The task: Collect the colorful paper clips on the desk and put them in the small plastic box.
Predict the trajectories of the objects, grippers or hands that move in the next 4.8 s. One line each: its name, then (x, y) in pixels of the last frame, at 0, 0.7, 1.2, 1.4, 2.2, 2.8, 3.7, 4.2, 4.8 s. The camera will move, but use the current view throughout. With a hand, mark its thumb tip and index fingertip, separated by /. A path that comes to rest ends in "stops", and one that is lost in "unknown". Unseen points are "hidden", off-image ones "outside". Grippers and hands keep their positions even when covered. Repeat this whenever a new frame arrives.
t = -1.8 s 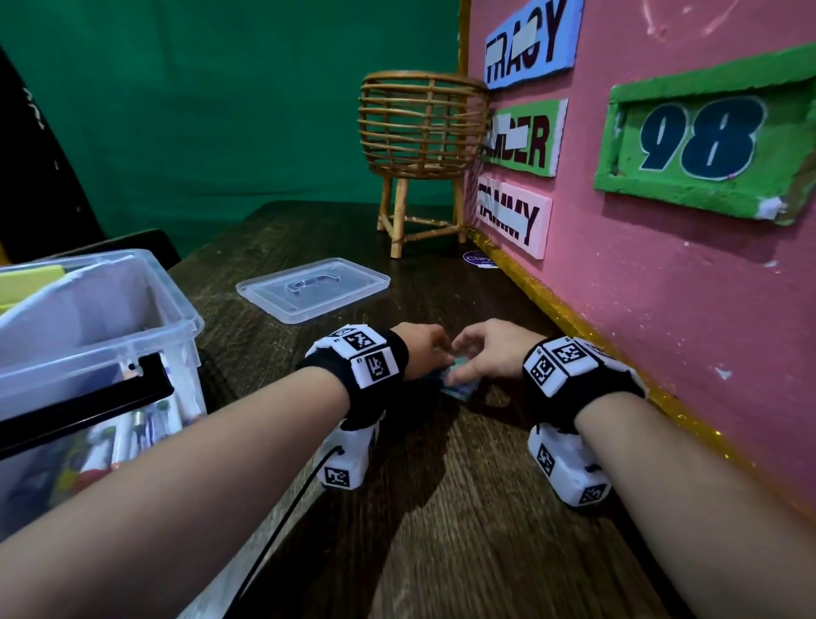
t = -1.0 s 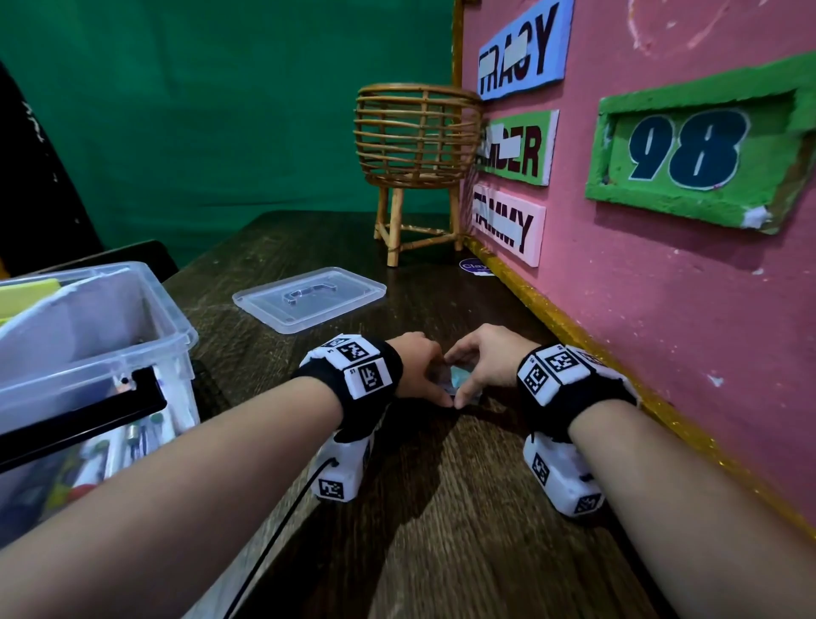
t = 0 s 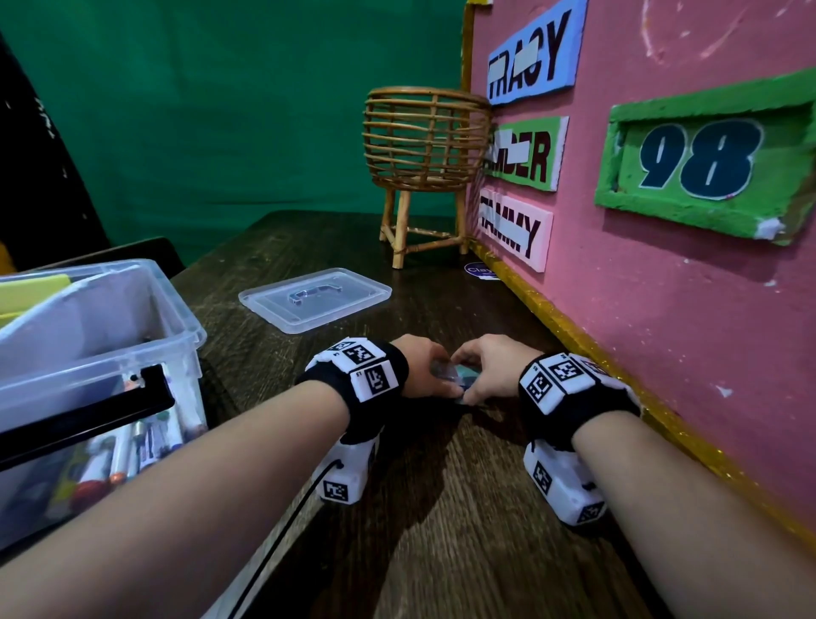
small clear plastic box of paper clips: (460, 380) (462, 385) (459, 385) (456, 378) (390, 379) (389, 387) (393, 375) (394, 364) (383, 362)
left hand: (462, 388)/(447, 359) (454, 387)/(454, 373) (456, 378)/(451, 371) (453, 369)/(430, 348) (414, 360)/(386, 397) (415, 418)/(408, 361) (417, 419)/(423, 333) (423, 415)/(432, 333) (408, 404)/(414, 321)
right hand: (461, 401)/(448, 360) (465, 402)/(447, 361) (470, 405)/(445, 362) (465, 404)/(446, 357) (412, 374)/(387, 372) (411, 373)/(385, 384) (404, 373)/(380, 374) (418, 364)/(388, 364) (387, 367)/(361, 365)

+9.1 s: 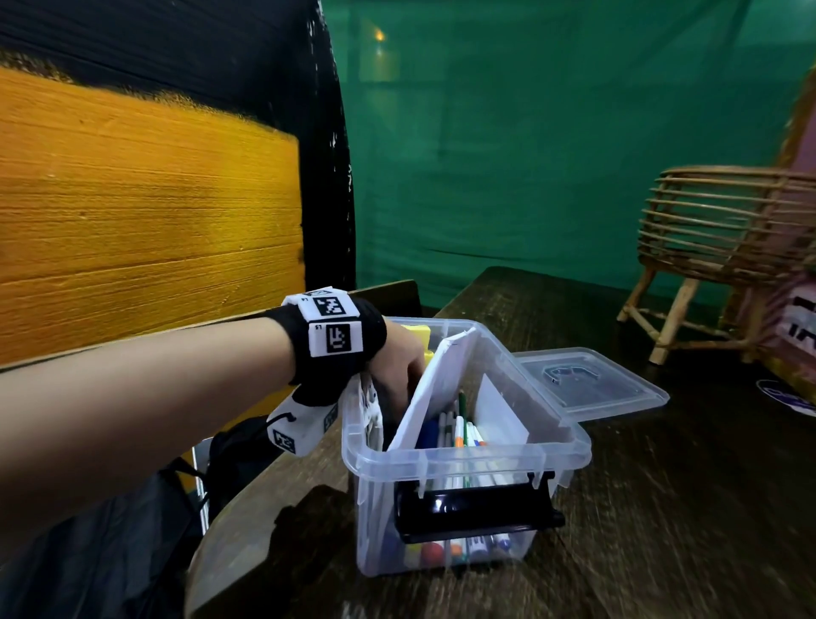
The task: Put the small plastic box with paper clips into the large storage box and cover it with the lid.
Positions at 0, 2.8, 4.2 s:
clear storage box lid with handle: (581, 382) hidden (437, 382)

